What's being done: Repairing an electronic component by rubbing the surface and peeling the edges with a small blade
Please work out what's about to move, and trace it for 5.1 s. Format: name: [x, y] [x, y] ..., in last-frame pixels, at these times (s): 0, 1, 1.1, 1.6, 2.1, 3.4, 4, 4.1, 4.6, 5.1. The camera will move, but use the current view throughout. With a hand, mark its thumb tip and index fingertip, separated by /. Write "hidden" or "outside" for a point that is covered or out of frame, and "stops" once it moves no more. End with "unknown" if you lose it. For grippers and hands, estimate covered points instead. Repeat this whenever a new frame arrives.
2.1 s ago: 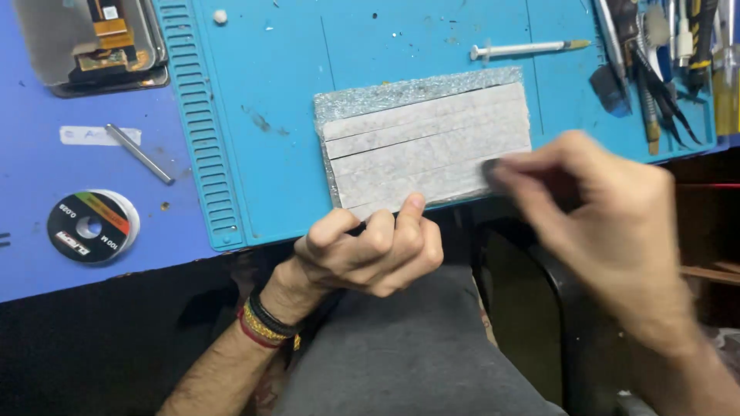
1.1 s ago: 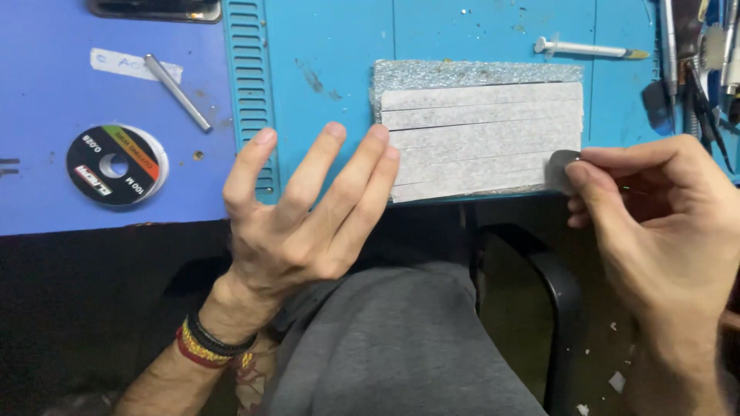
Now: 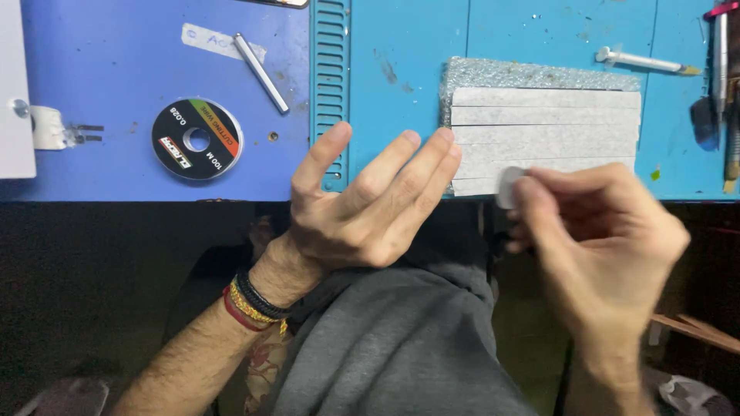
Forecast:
phone screen covered in white tape strips: [546, 142] [546, 142] [546, 142] [546, 142] [546, 142] [624, 167] [647, 303] [552, 328] [617, 144] [624, 108]
small dark rounded pry pick: [512, 187] [462, 175] [509, 169] [533, 150] [579, 161] [695, 91] [674, 123] [674, 134] hidden hidden
left hand: [441, 168]/[456, 148] [445, 167]/[453, 150] [444, 165]/[452, 149] [444, 161]/[450, 154] [453, 159]/[462, 151] [604, 184]/[661, 134] [623, 331]/[662, 269] [468, 287]/[481, 220] [682, 74]/[624, 48] [674, 42]/outside
right hand: [502, 182]/[518, 183] [485, 163]/[497, 167] [513, 158]/[524, 162] [528, 139]/[537, 144] [593, 157]/[605, 155] [723, 94]/[695, 100] [689, 134]/[683, 129] [691, 144]/[690, 137] outside outside

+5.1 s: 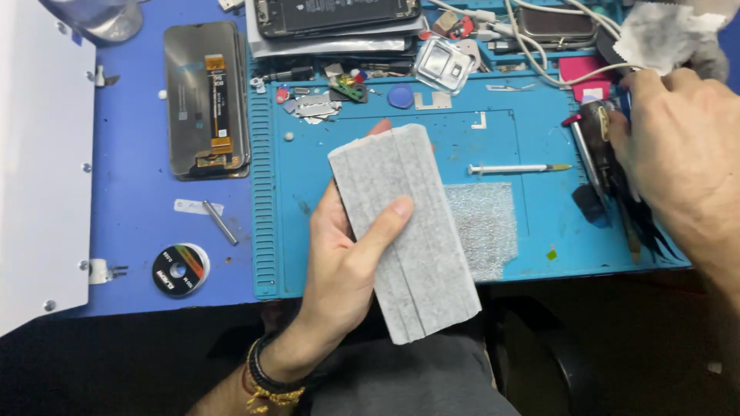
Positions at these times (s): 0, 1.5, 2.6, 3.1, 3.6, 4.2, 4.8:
phone screen covered in white tape strips: [405, 233] [414, 270] [402, 299] [387, 309] [393, 277] [421, 261] [450, 276]
razor blade with yellow tape: hidden hidden hidden hidden [497, 216] [499, 224] [563, 173]
left hand: [405, 200]/[381, 128] [433, 239]/[419, 168] [414, 271]/[414, 199] [399, 283]/[403, 214] [407, 254]/[399, 188] [449, 227]/[428, 185] [495, 221]/[501, 174]
right hand: [608, 113]/[638, 86] [621, 119]/[630, 95] [620, 113]/[627, 112] [635, 104]/[643, 102] [526, 235]/[514, 225] [494, 236]/[501, 213] [557, 181]/[567, 170]

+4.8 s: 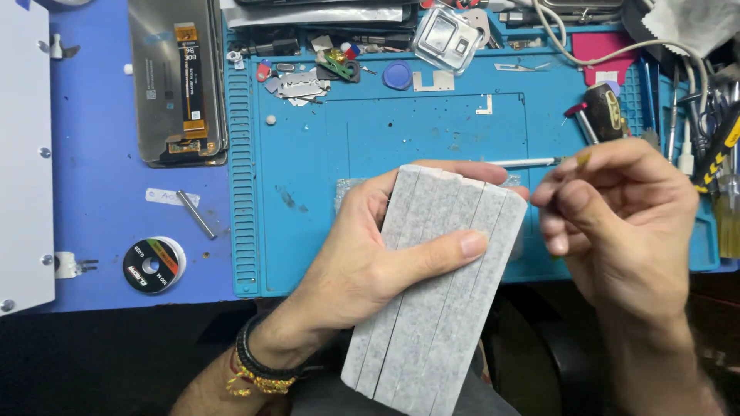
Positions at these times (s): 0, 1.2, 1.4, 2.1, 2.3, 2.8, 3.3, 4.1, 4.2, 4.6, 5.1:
phone screen covered in white tape strips: [434, 295] [413, 281] [415, 279] [415, 280] [413, 281] [412, 282] [411, 282] [408, 285] [408, 285] [407, 285] [414, 286]
razor blade with yellow tape: [570, 177] [522, 182] [514, 195] [513, 198] [514, 199] [514, 199] [514, 198] [507, 202] [507, 203] [534, 165] [539, 175]
left hand: [485, 243]/[497, 181] [462, 222]/[474, 211] [463, 221]/[475, 210] [463, 222]/[474, 209] [462, 222]/[474, 209] [461, 222]/[474, 209] [460, 222]/[474, 210] [457, 225]/[472, 210] [457, 225]/[473, 210] [456, 221]/[472, 211] [462, 216]/[481, 200]
right hand: [562, 187]/[575, 174] [515, 197]/[527, 175] [515, 201]/[524, 185] [510, 204]/[517, 188] [511, 204]/[517, 187] [514, 205]/[517, 186] [513, 207]/[518, 185] [509, 208]/[507, 183] [509, 206]/[503, 183] [525, 181]/[535, 163] [536, 196]/[546, 163]

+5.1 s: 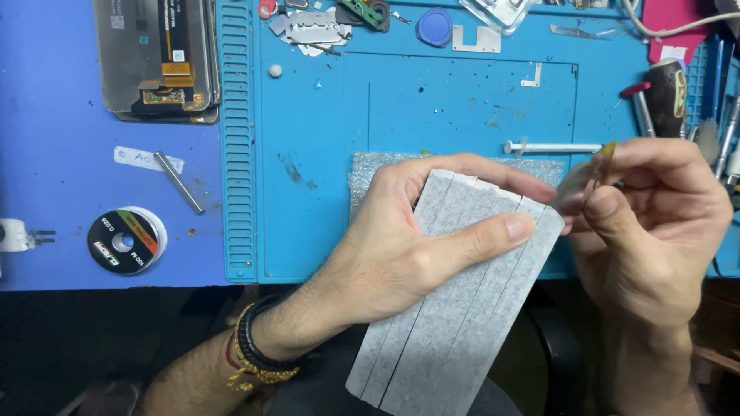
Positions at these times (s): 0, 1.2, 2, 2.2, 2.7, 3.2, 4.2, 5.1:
phone screen covered in white tape strips: [454, 298] [438, 311] [440, 314] [440, 315] stops
razor blade with yellow tape: [599, 169] [612, 199] [593, 211] [593, 212] [591, 214] [604, 196] [593, 217] [615, 217]
left hand: [529, 221]/[547, 200] [515, 229]/[542, 207] [518, 233]/[545, 212] [521, 236]/[549, 213] [522, 235]/[543, 217] [520, 235]/[547, 220] [523, 241]/[550, 217] [522, 240]/[552, 224]
right hand: [596, 195]/[607, 154] [599, 189]/[587, 182] [588, 213]/[569, 191] [580, 208]/[571, 192] [575, 208]/[568, 200] [589, 197]/[583, 182] [583, 212]/[572, 200] [603, 216]/[595, 193]

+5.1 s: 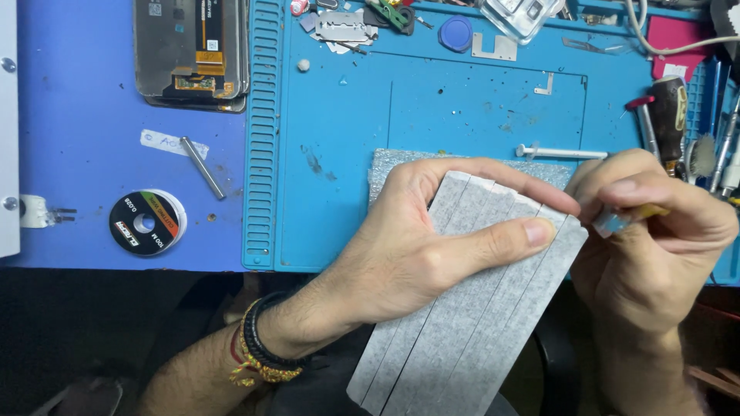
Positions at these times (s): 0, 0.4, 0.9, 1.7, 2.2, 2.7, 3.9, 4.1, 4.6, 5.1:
phone screen covered in white tape strips: [466, 305] [466, 307] [465, 305] [480, 300] [479, 298] [478, 300] [481, 303] stops
razor blade with yellow tape: [627, 217] [615, 229] [602, 222] [616, 211] [621, 207] [633, 186] [624, 209] [620, 207] [660, 201] [655, 226]
left hand: [551, 228]/[575, 217] [555, 231]/[578, 216] [546, 226]/[571, 212] [558, 212]/[581, 194] [557, 209]/[580, 191] [561, 212]/[570, 190] [570, 223]/[573, 200] [573, 222]/[575, 203] [578, 223]/[580, 208] [577, 230]/[581, 210]
right hand: [616, 216]/[608, 196] [611, 226]/[597, 206] [579, 194]/[589, 207] [594, 180]/[603, 195] [592, 192]/[599, 193] [617, 183]/[615, 180] [611, 196]/[610, 195] [600, 200]/[599, 199] [646, 194]/[639, 188] [622, 213]/[631, 206]

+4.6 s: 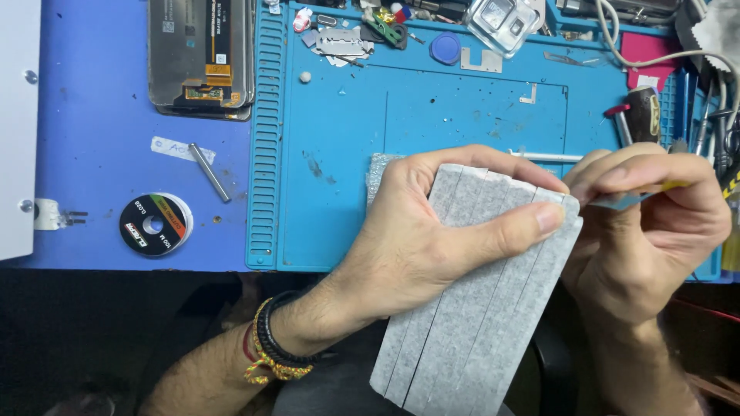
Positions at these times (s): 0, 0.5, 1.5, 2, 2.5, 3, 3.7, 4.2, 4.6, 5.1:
razor blade with yellow tape: [632, 196] [629, 218] [602, 231] [638, 218] [617, 251] [591, 231] [596, 217] [595, 220] [573, 208] [607, 232]
left hand: [555, 212]/[558, 200] [555, 218]/[560, 202] [552, 215]/[554, 199] [552, 217]/[555, 202] [557, 221]/[562, 204] [549, 209]/[555, 194] [544, 186]/[548, 171] [558, 191]/[559, 174] [558, 183]/[559, 167] [572, 193]/[571, 174]
right hand: [619, 189]/[615, 186] [599, 207]/[608, 202] [565, 207]/[613, 217] [609, 215]/[625, 205] [581, 244]/[622, 226] [559, 218]/[584, 215] [570, 192]/[606, 197] [572, 207]/[602, 201] [548, 188]/[570, 195] [577, 220]/[611, 210]

